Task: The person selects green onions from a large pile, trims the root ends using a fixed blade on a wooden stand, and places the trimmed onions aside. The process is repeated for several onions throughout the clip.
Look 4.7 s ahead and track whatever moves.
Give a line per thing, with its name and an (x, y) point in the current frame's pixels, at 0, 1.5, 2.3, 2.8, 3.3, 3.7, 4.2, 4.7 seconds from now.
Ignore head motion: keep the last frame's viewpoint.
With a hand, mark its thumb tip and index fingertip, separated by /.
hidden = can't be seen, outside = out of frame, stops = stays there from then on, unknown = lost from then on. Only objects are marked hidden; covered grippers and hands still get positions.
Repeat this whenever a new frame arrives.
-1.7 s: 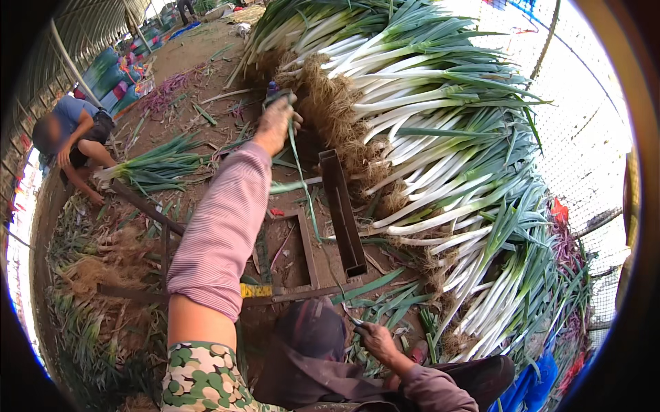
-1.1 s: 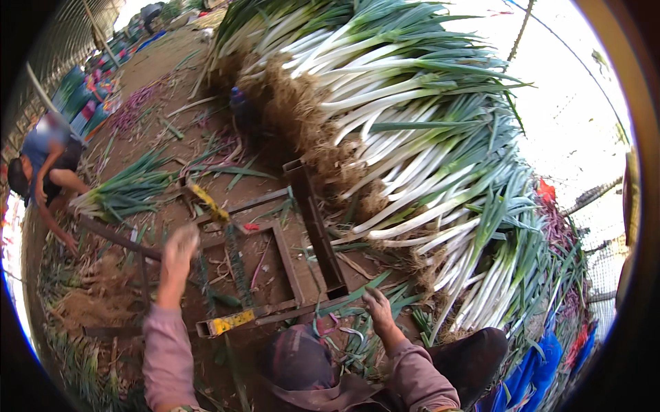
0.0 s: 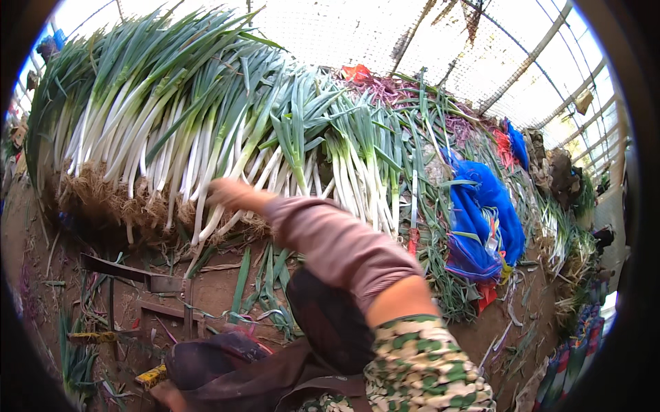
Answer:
small bunch of green onions: (299, 170) (286, 161) (365, 184) (376, 181) (362, 183) stops
bunch of long green onions: hidden hidden (270, 173) (283, 181) (316, 176) (373, 165) (306, 150) (324, 113)
straight green onion: hidden (273, 143) (273, 143) (286, 150) (308, 148) (301, 172) hidden hidden
left hand: (140, 373)/(137, 371) (278, 206)/(264, 190) (257, 189)/(250, 177) (270, 202)/(265, 199) (305, 202)/(300, 202) (298, 231)/(297, 235) (291, 229)/(288, 230) (282, 224)/(280, 226)
right hand: (209, 201)/(210, 197) (281, 167)/(301, 163) (379, 231)/(376, 226) (369, 205)/(382, 193) (309, 181)/(308, 182) (369, 167)/(366, 166) (290, 146)/(287, 155) (327, 65)/(325, 71)

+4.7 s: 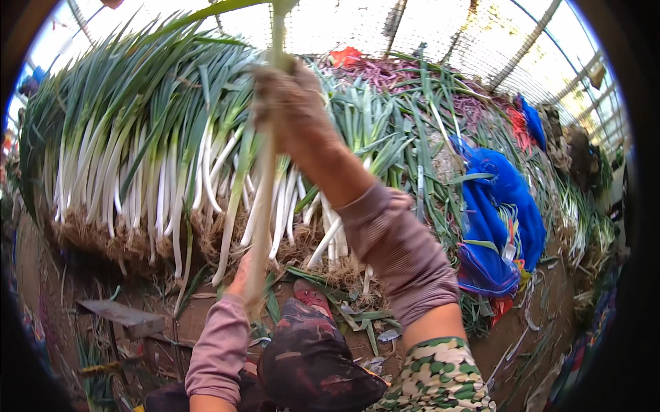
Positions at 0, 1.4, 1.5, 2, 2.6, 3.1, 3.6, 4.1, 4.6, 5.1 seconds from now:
bunch of long green onions: (270, 134) (290, 194) (273, 202) (283, 204) (307, 178) (311, 180) (333, 179) (321, 180) (316, 182) (312, 181)
pair of curved green onions: (204, 160) (204, 160) (204, 160) (204, 160) (206, 157) (212, 150) (200, 148) (208, 132) stops
left hand: (267, 251)/(267, 251) (259, 275)/(250, 269) (272, 271)/(268, 268) (295, 280)/(294, 267) (230, 200)/(222, 192) (226, 196)/(206, 183) (193, 194)/(188, 175) (238, 184)/(238, 161) (233, 165)/(222, 146) (231, 160)/(228, 148)
right hand: (255, 65)/(263, 72) (273, 226)/(275, 225) (262, 228)/(263, 228) (276, 231)/(274, 229) (295, 189)/(295, 189) (300, 196)/(300, 195) (325, 202)/(326, 201) (311, 207)/(310, 207) (303, 212)/(303, 208) (297, 214)/(298, 210)

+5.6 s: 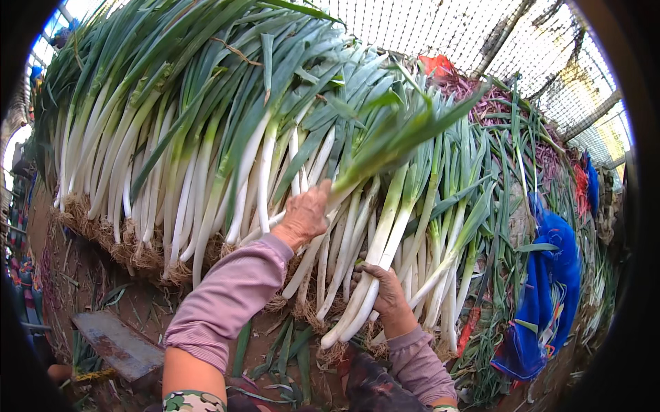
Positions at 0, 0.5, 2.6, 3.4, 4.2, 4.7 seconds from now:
bunch of long green onions: (390, 227) (396, 227) (395, 245) (371, 248) (354, 251) (356, 251)
thick green onion: (330, 196) (374, 188) (270, 270) (358, 239) (342, 245) (347, 246)
left hand: (317, 209)/(321, 186) (395, 213)/(383, 192) (256, 333)/(256, 318) (354, 277)/(351, 264) (339, 329)/(338, 297) (340, 328)/(335, 283)
right hand: (366, 266)/(363, 256) (382, 256)/(368, 251) (381, 279)/(374, 274) (357, 287)/(351, 276) (364, 277)/(359, 277) (362, 289)/(355, 276)

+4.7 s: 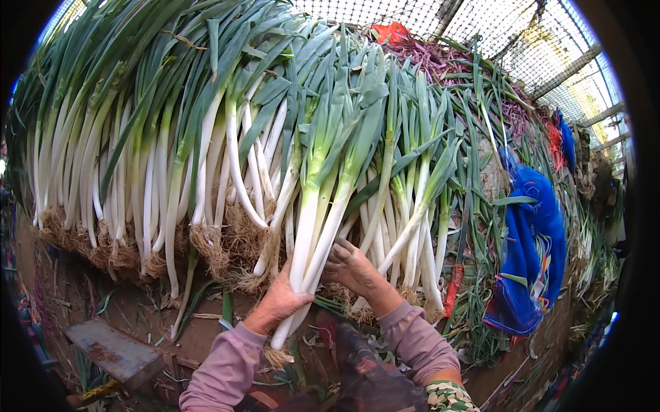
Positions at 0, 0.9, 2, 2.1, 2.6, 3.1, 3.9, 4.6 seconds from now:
bunch of long green onions: (320, 216) (387, 187) (388, 205) stops
pair of green onions: (273, 134) (255, 148) (294, 204) (296, 221) (297, 233) (302, 238) (278, 253) (306, 255)
left hand: (314, 296)/(303, 251) (275, 179)/(267, 163) (301, 310)/(275, 287) (312, 328)/(289, 308) (313, 327)/(303, 311) (314, 330)/(305, 315) (279, 311)/(282, 293) (315, 361)/(327, 347)
right hand: (328, 252)/(323, 243) (392, 201)/(382, 201) (298, 241)/(309, 229) (293, 238)/(295, 234) (301, 262)/(306, 254) (313, 267)/(319, 263) (300, 390)/(290, 385) (293, 265)/(288, 255)

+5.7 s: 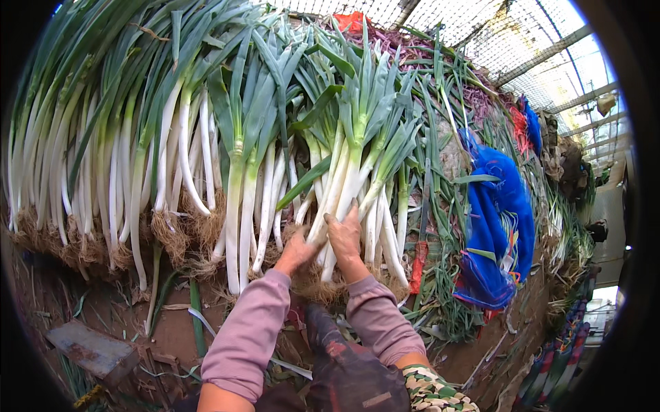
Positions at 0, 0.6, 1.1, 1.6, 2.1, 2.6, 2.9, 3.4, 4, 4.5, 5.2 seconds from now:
bunch of long green onions: (342, 185) (341, 187) (304, 187) (297, 211) outside hidden hidden outside outside outside outside
left hand: (332, 236)/(307, 224) (326, 264)/(317, 237) (265, 274)/(261, 243) (219, 339)/(204, 306) outside unknown
right hand: (331, 214)/(357, 199) (341, 224)/(341, 211) (361, 238)/(373, 227) (252, 233)/(242, 230) (161, 359)/(150, 341) unknown

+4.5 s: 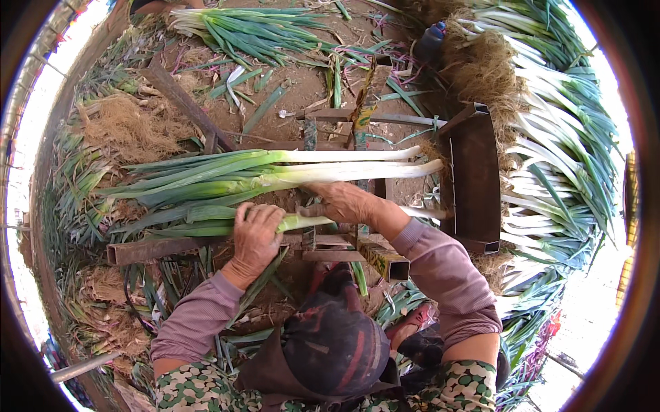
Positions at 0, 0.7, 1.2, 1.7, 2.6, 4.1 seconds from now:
thick green onion: (294, 177) (294, 177) (294, 177) (294, 177) (294, 177) (307, 182)
slender green onion: (304, 220) (299, 213) (303, 202) (359, 238) (326, 228) (291, 243)
left hand: (278, 228)/(281, 209) (276, 227)/(275, 207) (277, 220)/(273, 199) (294, 253)/(292, 234) (291, 241)/(290, 221) (249, 200)/(257, 190)
right hand: (306, 211)/(300, 185) (516, 236)/(521, 212) (382, 210)/(387, 195) (511, 243)/(521, 236) (408, 233)/(407, 215) (295, 188)/(292, 171)

